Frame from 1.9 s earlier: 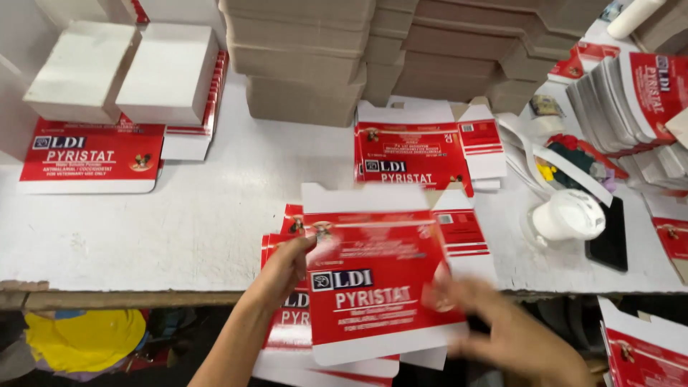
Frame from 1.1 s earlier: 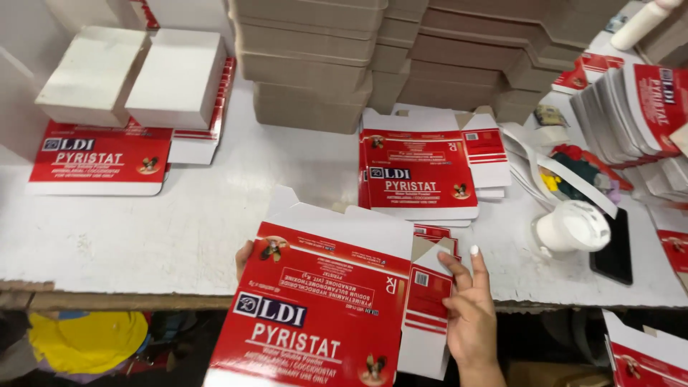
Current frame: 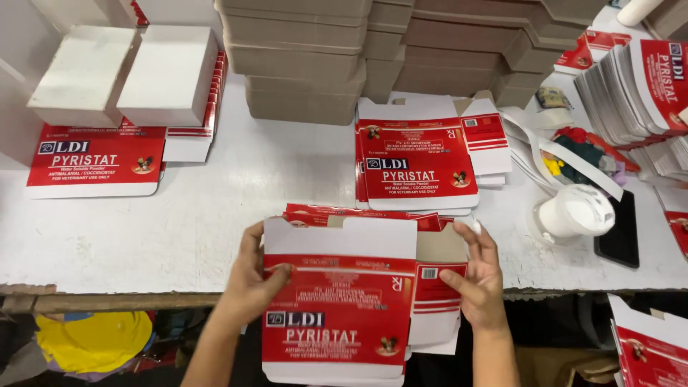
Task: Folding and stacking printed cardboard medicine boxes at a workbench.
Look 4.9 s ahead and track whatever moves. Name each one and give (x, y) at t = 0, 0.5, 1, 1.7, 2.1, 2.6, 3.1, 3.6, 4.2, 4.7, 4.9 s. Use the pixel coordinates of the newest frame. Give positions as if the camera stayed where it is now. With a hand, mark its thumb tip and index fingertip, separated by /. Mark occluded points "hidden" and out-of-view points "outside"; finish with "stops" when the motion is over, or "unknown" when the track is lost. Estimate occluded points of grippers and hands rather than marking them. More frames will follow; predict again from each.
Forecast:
red and white Pyristat carton: (355, 301) (371, 294) (369, 288) (367, 290) (365, 290) (369, 292) (368, 294) (367, 291) (357, 297) (377, 310) (350, 307)
left hand: (293, 271)/(289, 234) (341, 293)/(295, 224) (343, 288)/(299, 232) (338, 288)/(294, 231) (338, 287)/(296, 233) (340, 285)/(297, 238) (339, 284)/(297, 238) (337, 282)/(296, 237) (318, 267)/(293, 237) (310, 260)/(316, 249) (281, 255)/(282, 254)
right hand: (443, 272)/(462, 229) (445, 256)/(492, 219) (508, 252)/(562, 213) (546, 228)/(574, 218) (554, 232)/(584, 210) (476, 252)/(490, 216) (446, 252)/(459, 226) (321, 258)/(310, 228) (431, 240)/(468, 201) (441, 252)/(451, 216) (394, 236)/(395, 202)

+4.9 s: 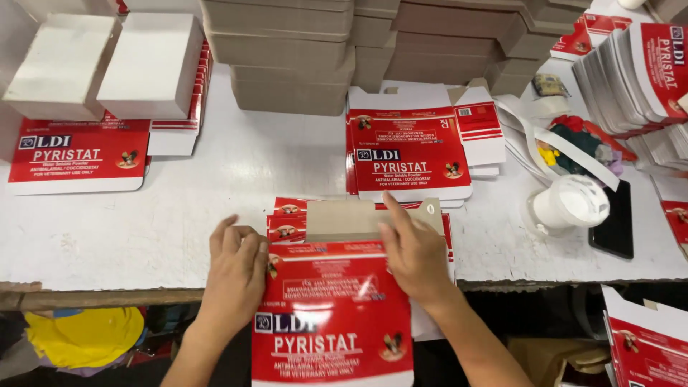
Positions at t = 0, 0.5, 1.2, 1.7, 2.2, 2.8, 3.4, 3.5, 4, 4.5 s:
red and white Pyristat carton: (342, 304) (344, 303) (353, 316) (341, 298) (342, 298) (342, 298) hidden hidden hidden hidden
red and white Pyristat carton: (419, 145) (419, 145) (419, 145) (419, 145) (424, 146) (373, 261) (323, 299) (331, 299) (386, 299) (339, 290)
left hand: (271, 251)/(273, 251) (334, 275)/(288, 225) (336, 268)/(305, 241) (355, 288)/(346, 246) (349, 294)/(364, 266) (277, 239)/(314, 222) (230, 251)/(262, 248) (232, 256)/(266, 246) (313, 251)/(313, 241) (280, 262)/(265, 228)
right hand: (387, 232)/(388, 197) (361, 279)/(354, 251) (444, 249)/(441, 216) (415, 235)/(431, 198) (451, 201)/(442, 150) (436, 324)/(425, 313) (437, 275)/(471, 216) (438, 271)/(467, 217) (454, 299)/(430, 272) (429, 264)/(456, 213)

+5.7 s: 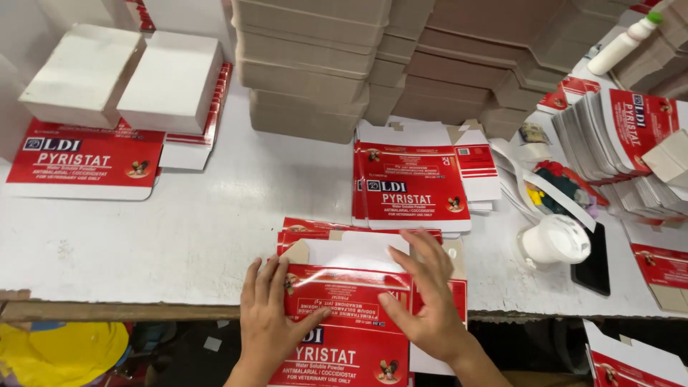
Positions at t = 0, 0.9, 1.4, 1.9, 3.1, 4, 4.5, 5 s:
red and white Pyristat carton: (360, 320) (348, 316) (380, 331) (341, 324) (353, 328) (348, 310) stops
red and white Pyristat carton: (421, 178) (421, 178) (421, 178) (421, 178) (421, 178) (416, 185) (426, 166) (371, 298)
left hand: (329, 313)/(283, 262) (326, 309)/(284, 277) (326, 283)/(325, 266) (297, 271)/(283, 256) (334, 280)/(291, 256) (352, 304)/(351, 265) (352, 299)/(350, 262) (347, 306)/(341, 290)
right hand: (383, 297)/(391, 251) (394, 279)/(412, 243) (467, 272)/(494, 244) (381, 246)/(389, 219) (434, 265)/(442, 242) (461, 184)/(504, 149) (499, 149)/(536, 126) (486, 273)/(528, 229)

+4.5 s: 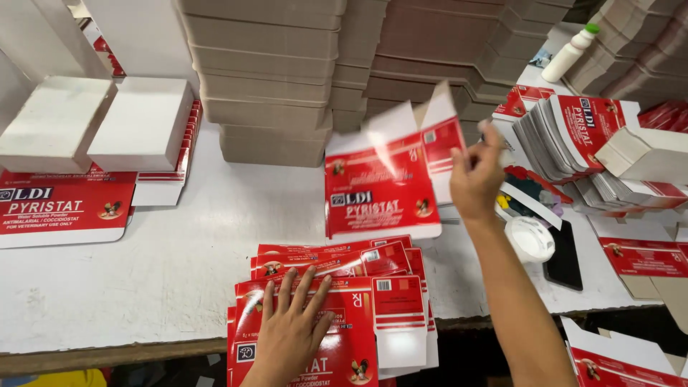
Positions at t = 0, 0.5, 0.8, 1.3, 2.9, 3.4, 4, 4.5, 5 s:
red and white Pyristat carton: (392, 177) (353, 312) (387, 331) (504, 213) (625, 161) (641, 168) (616, 175) (609, 175) (593, 176)
left hand: (330, 316)/(325, 279) (327, 323)/(322, 308) (331, 321)/(320, 286) (331, 310)/(325, 272) stops
right hand: (456, 155)/(485, 132) (456, 275)/(490, 228) (480, 288)/(520, 242) (617, 238)/outside outside outside outside outside outside

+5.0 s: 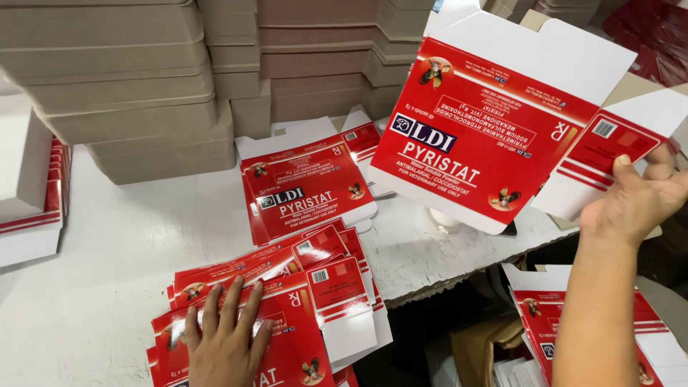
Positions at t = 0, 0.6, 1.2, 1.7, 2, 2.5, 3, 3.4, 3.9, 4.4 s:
red and white Pyristat carton: (503, 127) (263, 290) (288, 242) (287, 236) (293, 229) (296, 233) (233, 351) (237, 351) (289, 324) (310, 319)
left hand: (269, 322)/(257, 286) (268, 323)/(262, 294) (269, 330)/(264, 313) (270, 326)/(262, 314) (270, 321)/(257, 306) (272, 323)/(260, 309) (226, 343)/(234, 319) (85, 358)/(133, 318) (207, 295)/(182, 278) (210, 287)/(212, 321)
right hand: (619, 157)/(683, 141) (394, 230)/(423, 183) (387, 203)/(440, 161) (390, 202)/(441, 162) (392, 197)/(442, 156) (398, 201)/(445, 159) (335, 262)/(363, 205) (335, 269)/(350, 214) (360, 306)/(364, 234) (390, 308)/(359, 274)

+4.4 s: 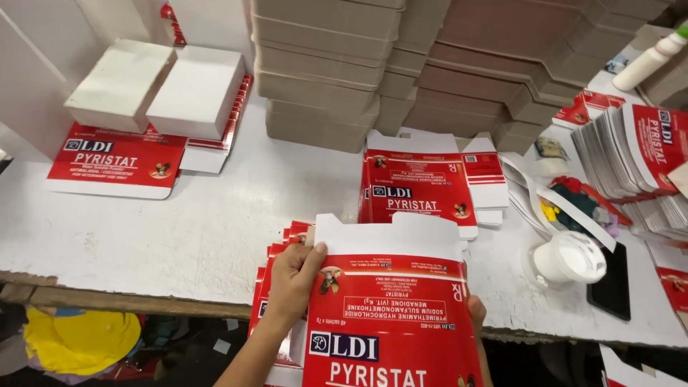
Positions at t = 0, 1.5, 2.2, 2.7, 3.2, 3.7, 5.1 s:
red and white Pyristat carton: (389, 312) (358, 316) (353, 321) (351, 325) (344, 323) (347, 340) (343, 335)
left hand: (323, 247)/(313, 276) (322, 305)/(288, 239) (327, 310)/(294, 254) (328, 309)/(290, 255) (299, 297)/(288, 269) (292, 286)/(292, 283) (347, 307)/(308, 243)
right hand: (467, 335)/(438, 292) (432, 286)/(476, 247) (428, 296)/(451, 263) (314, 279)/(303, 247) (428, 275)/(462, 240) (413, 275)/(418, 247) (418, 278)/(439, 248)

